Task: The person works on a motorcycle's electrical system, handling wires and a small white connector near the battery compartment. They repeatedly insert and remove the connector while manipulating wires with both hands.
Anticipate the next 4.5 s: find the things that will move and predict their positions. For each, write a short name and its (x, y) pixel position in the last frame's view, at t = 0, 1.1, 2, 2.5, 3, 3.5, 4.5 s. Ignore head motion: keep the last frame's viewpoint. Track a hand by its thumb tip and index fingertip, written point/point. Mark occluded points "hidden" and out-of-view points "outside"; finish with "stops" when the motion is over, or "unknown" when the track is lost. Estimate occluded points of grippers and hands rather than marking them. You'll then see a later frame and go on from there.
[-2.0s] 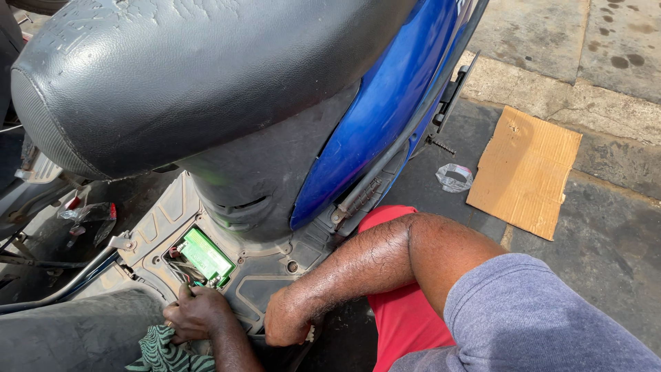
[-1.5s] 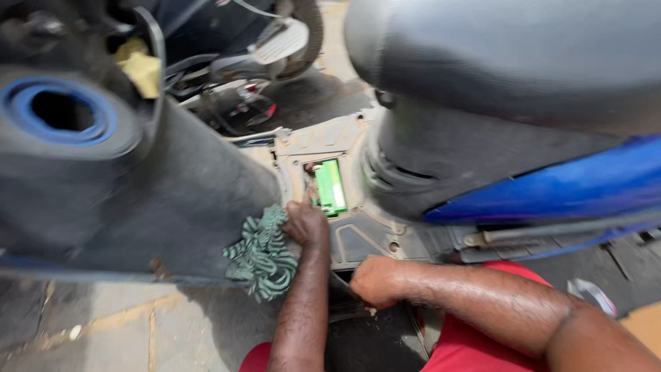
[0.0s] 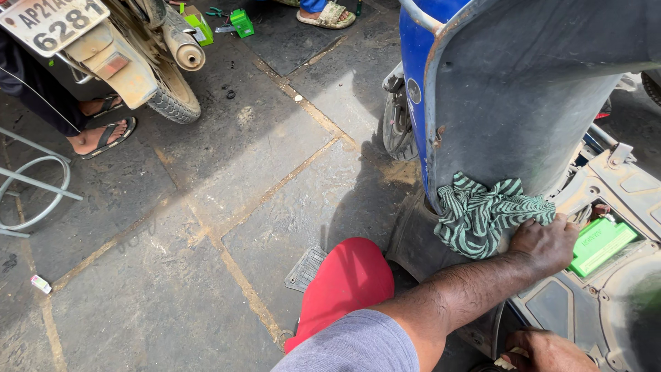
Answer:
left hand: (571, 240)/(567, 230) (569, 241)/(568, 234) (570, 239)/(571, 237) (574, 241)/(571, 235) (560, 227)/(559, 227) (563, 229)/(561, 220) (568, 233)/(573, 220)
right hand: (509, 361)/(512, 351) (517, 363)/(516, 352) (517, 345)/(519, 350) (511, 340)/(514, 342) (505, 340)/(509, 338) (513, 355)/(518, 344) (515, 362)/(516, 351)

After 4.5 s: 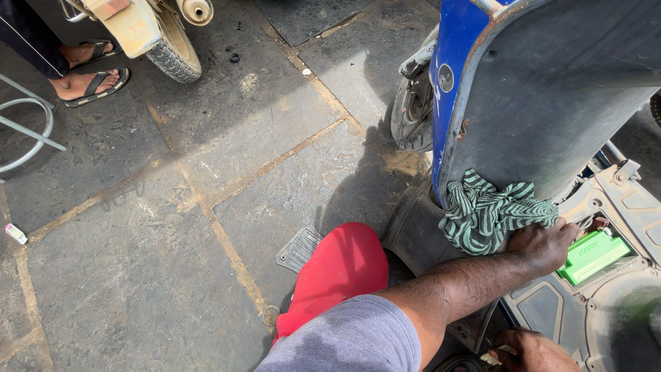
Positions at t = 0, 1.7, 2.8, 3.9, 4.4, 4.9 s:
translucent white plastic fuse holder: (491, 358) hidden hidden (554, 302) (548, 303) (541, 301)
small glass tube fuse: hidden hidden (251, 168) (494, 277) (498, 279) (500, 282)
small glass tube fuse: hidden hidden (250, 175) (491, 277) (487, 285) (485, 286)
bundle of thin wires with terminals: (585, 223) hidden hidden (580, 242) stops
right hand: (495, 356)/(496, 346) (359, 183)/(378, 185) (337, 249)/(344, 245) (559, 313)/(555, 304) (551, 316)/(550, 307) (543, 317)/(544, 303)

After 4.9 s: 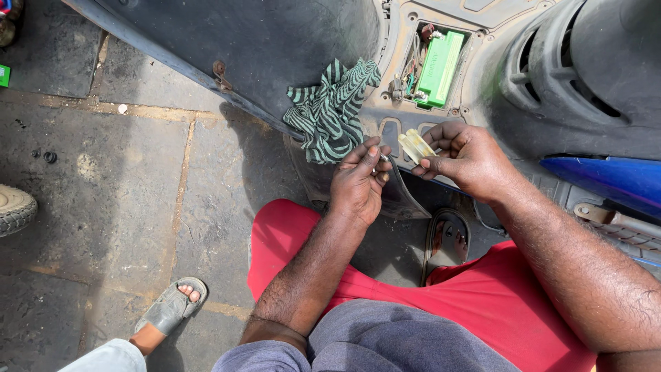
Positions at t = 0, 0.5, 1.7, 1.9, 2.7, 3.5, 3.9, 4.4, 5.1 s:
translucent white plastic fuse holder: (416, 147) (413, 149) (405, 157) (407, 159) (402, 162) (409, 160) (402, 147) (423, 124) (455, 101)
small glass tube fuse: (383, 157) (373, 156) (409, 165) (409, 165) (404, 170) (407, 164) hidden hidden hidden
left hand: (374, 149)/(378, 142) (363, 147)/(372, 151) (403, 170)/(403, 159) (401, 164)/(394, 155) (397, 165)/(396, 159) (347, 152)/(394, 144) (341, 149)/(384, 147) (405, 204)/(403, 203) (382, 98)/(388, 92)
right hand: (425, 159)/(421, 145) (425, 161)/(415, 148) (420, 172)/(408, 156) (420, 172)/(408, 157) (416, 170)/(405, 161) (427, 167)/(415, 159) (422, 165)/(415, 147) (440, 137)/(439, 123) (477, 93)/(469, 86)

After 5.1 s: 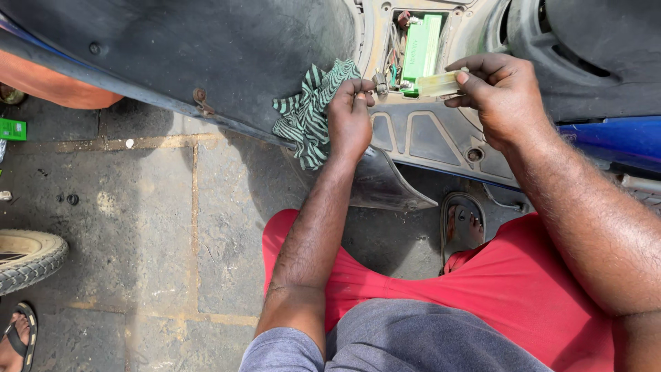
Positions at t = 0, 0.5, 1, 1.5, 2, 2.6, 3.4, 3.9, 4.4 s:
translucent white plastic fuse holder: (439, 85) (447, 90) (446, 112) hidden hidden hidden hidden hidden hidden
left hand: (367, 93)/(373, 86) (384, 80)/(375, 72) (406, 87)/(400, 79) (397, 82)/(389, 72) (402, 86)/(391, 67) (409, 91)/(401, 77) (372, 69)/(381, 63) (368, 65)/(378, 61) (368, 65)/(380, 59)
right hand: (459, 73)/(451, 68) (459, 67)/(446, 69) (426, 84)/(422, 83) (394, 80)/(401, 73) (401, 77)/(407, 70) (405, 73)/(407, 69) (385, 101)/(383, 96) (378, 93)/(379, 87) (376, 88)/(379, 87)

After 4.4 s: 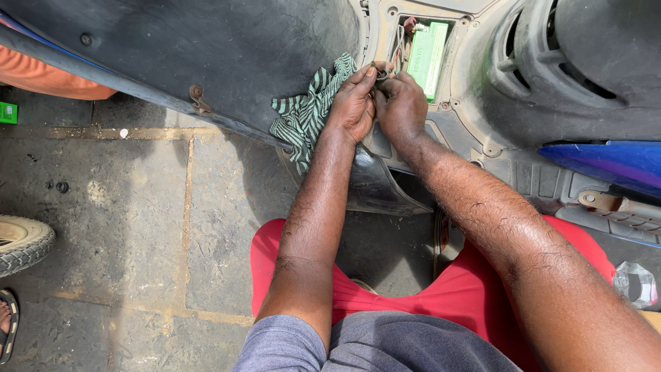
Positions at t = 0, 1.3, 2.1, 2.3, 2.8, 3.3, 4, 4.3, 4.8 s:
left hand: (369, 69)/(382, 65) (389, 81)/(397, 83) (398, 82)/(395, 83) (380, 74)/(380, 76) (372, 70)/(376, 74) (375, 72)/(378, 73) (375, 77)/(378, 70) stops
right hand: (377, 94)/(380, 93) (407, 78)/(407, 71) (405, 74)/(406, 69) (411, 66)/(413, 62) (401, 64)/(392, 51) (400, 64)/(397, 58) (398, 61)/(393, 56) (396, 66)/(393, 61) (394, 72)/(395, 61)

